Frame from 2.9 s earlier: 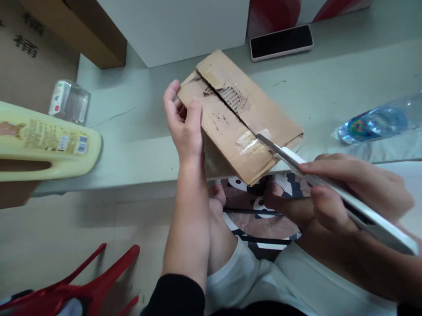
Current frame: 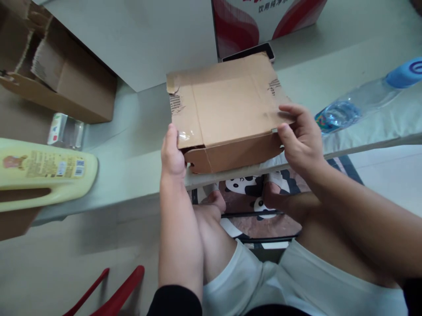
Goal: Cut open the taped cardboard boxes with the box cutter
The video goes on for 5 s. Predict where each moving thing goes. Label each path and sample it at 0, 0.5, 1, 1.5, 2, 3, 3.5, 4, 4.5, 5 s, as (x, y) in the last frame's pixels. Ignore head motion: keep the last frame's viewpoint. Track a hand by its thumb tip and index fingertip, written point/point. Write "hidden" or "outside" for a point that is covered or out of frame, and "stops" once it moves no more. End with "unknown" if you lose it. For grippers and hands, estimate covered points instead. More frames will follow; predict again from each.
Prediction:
small brown cardboard box: (228, 114) (227, 128) (228, 130) (219, 126) (231, 132) (203, 96) hidden outside outside outside
right hand: (278, 124)/(277, 109) (300, 120)/(297, 114) (294, 119)/(304, 97) (278, 127)/(280, 117) (273, 129)/(278, 105) (319, 102)/(294, 116) outside/(396, 63) outside outside (249, 41)/(242, 40)

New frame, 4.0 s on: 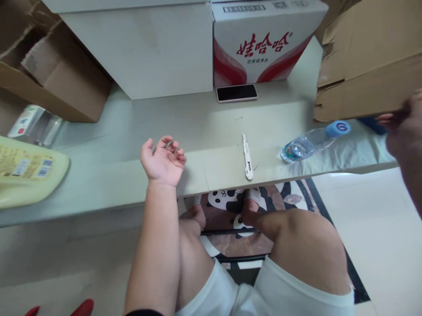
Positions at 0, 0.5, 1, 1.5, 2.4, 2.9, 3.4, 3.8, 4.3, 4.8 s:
small brown cardboard box: (373, 61) (304, 52) (304, 52) (304, 52) (304, 52) hidden hidden hidden hidden hidden
small brown cardboard box: (63, 77) (63, 77) (63, 77) (63, 77) (204, 152) (201, 162) (194, 161) (186, 163) (192, 163) (198, 162)
left hand: (150, 138)/(165, 140) (150, 133)/(166, 135) (126, 146)/(137, 147) (107, 153)/(109, 153) (73, 163)/(101, 144) (112, 172)/(138, 173) (120, 201)/(155, 199) (136, 225)/(165, 222) (149, 195)/(178, 200) (176, 158)/(185, 158)
right hand: (413, 90)/(415, 85) (340, 79)/(336, 76) (239, 87)/(234, 86) (31, 113)/(14, 106) (227, 170)/(218, 154) (244, 172)/(246, 147) unknown

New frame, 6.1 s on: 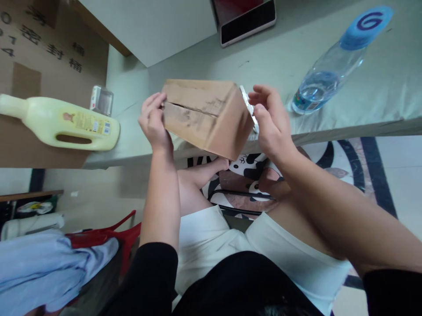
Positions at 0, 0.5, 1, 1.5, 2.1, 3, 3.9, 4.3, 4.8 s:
small brown cardboard box: (208, 117) (186, 86) (194, 115) (201, 114) stops
white box cutter: (249, 107) (249, 107) (249, 107) (251, 102) (261, 85) (251, 170) (250, 165) (255, 167) (248, 160)
right hand: (254, 103)/(244, 92) (224, 140)/(213, 109) (223, 129)/(216, 111) (251, 126)/(249, 107) (267, 119)/(256, 105) (237, 170)/(230, 167) (238, 162)/(232, 161) (240, 163)/(234, 162) (238, 159)/(236, 161)

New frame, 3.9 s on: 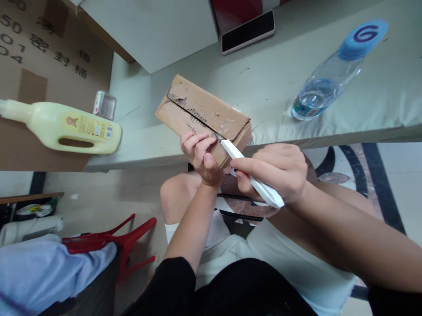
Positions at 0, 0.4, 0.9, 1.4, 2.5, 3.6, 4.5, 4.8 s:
small brown cardboard box: (203, 118) (204, 118) (204, 118) (204, 118) (182, 127) (207, 114) (203, 114) (209, 116)
white box cutter: (251, 173) (255, 175) (248, 167) (277, 174) (267, 99) stops
left hand: (204, 156)/(217, 142) (203, 156)/(217, 142) (204, 154)/(218, 142) (203, 156)/(215, 142) (167, 159)/(164, 143) (187, 158)/(178, 141) (196, 162)/(170, 143) (179, 160)/(179, 154)
right hand: (238, 169)/(232, 168) (241, 170)/(235, 169) (238, 166)/(236, 168) (261, 171)/(249, 169) (243, 142)/(238, 142) (234, 141)/(235, 122) (240, 124)/(248, 128) (248, 114)/(260, 130)

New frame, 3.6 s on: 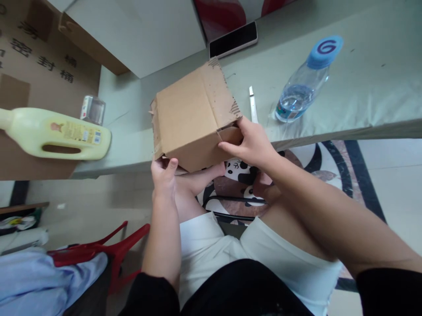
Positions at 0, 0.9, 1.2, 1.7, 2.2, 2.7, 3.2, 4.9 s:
small brown cardboard box: (194, 118) (190, 119) (196, 121) (193, 152) (184, 140) (186, 133) (185, 98) outside
left hand: (176, 161)/(168, 145) (186, 166)/(160, 148) (169, 164)/(169, 158) unknown
right hand: (221, 144)/(222, 126) (225, 128)/(233, 132) (233, 119)/(245, 133) (229, 137)/(241, 147) (235, 126)/(236, 114) (247, 113)/(249, 115) (244, 101)/(248, 99) outside

